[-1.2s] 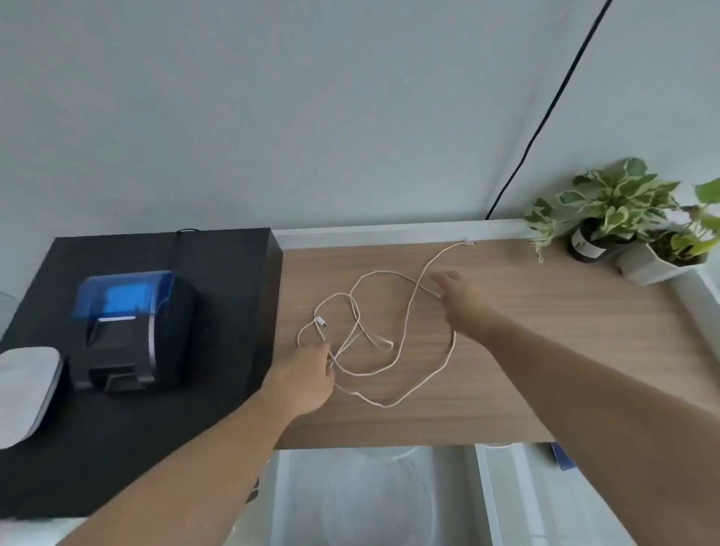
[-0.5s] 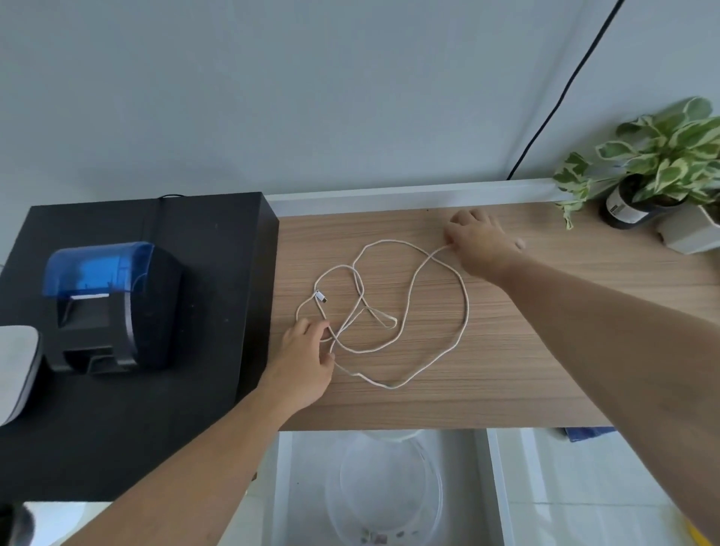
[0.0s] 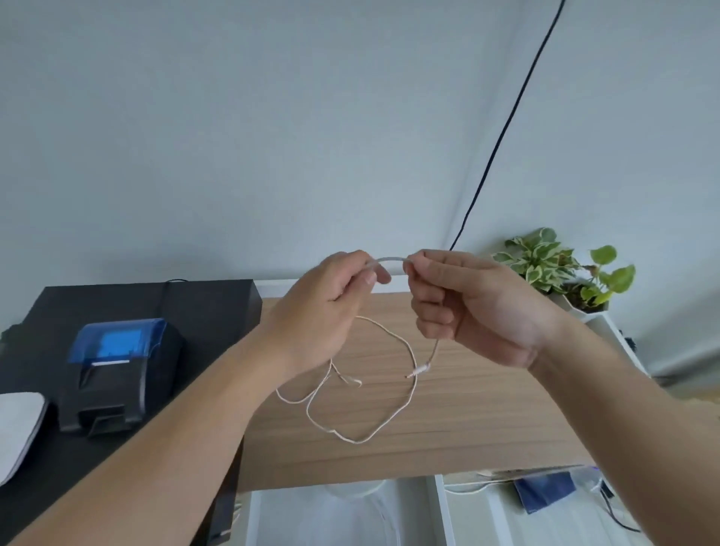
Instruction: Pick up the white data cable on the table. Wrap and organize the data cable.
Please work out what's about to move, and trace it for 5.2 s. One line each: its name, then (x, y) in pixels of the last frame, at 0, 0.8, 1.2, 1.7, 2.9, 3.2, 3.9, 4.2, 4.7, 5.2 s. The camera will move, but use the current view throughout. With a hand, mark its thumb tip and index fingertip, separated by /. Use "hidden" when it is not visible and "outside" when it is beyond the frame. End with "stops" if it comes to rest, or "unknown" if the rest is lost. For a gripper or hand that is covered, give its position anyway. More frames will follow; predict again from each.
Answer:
white data cable: (377, 366) (347, 460) (383, 368) (424, 357) (422, 318) (392, 299) (403, 386) (446, 272) hidden hidden
left hand: (367, 269)/(384, 283) (349, 325)/(336, 346) (379, 370)/(354, 413) (411, 414)/(387, 454) (412, 337)/(390, 391) (416, 332)/(395, 382) (367, 297)/(347, 341) (423, 397)/(387, 440) outside (431, 486)/(388, 513)
right hand: (412, 265)/(414, 277) (394, 319)/(373, 400) (361, 256)/(336, 277) (393, 209)/(350, 218) (503, 181)/(445, 176) (404, 265)/(361, 289) (422, 346)/(360, 400) (428, 287)/(385, 284) (489, 222)/(414, 173) unknown

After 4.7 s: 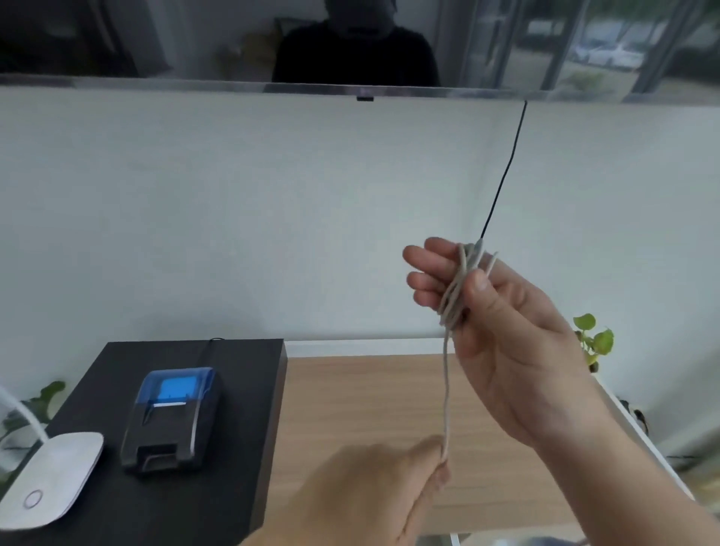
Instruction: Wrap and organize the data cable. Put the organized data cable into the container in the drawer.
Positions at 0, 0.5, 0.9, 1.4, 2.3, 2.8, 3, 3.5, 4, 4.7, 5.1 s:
white data cable: (458, 290) (522, 346) (485, 473) (482, 446) (437, 403) (395, 445) (381, 515) outside outside outside outside
left hand: (451, 457)/(432, 475) (447, 425)/(421, 461) (442, 359)/(393, 393) (449, 403)/(416, 443) (397, 342)/(436, 357) (371, 421)/(375, 416) (353, 496)/(366, 491) outside outside outside outside
right hand: (467, 277)/(430, 255) (535, 326)/(463, 333) (483, 415)/(414, 472) (471, 386)/(414, 416) (434, 390)/(434, 388) (393, 441)/(386, 446) (381, 513)/(384, 516) outside outside outside outside/(401, 537)

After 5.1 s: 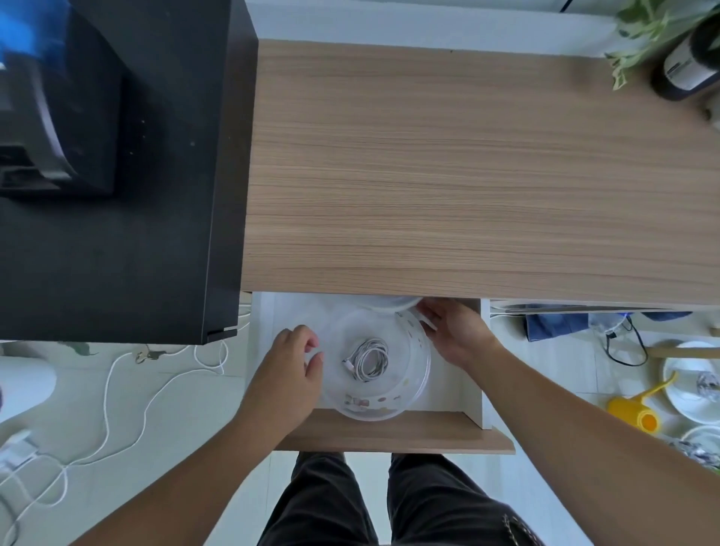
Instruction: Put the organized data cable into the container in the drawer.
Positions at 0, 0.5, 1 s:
clear round plastic lid: (388, 303) (389, 332) (379, 340)
left hand: (320, 348)/(317, 342) (318, 338)/(313, 345) (326, 332)/(325, 328)
right hand: (425, 299)/(419, 290) (442, 339)/(436, 334) (433, 329)/(433, 317)

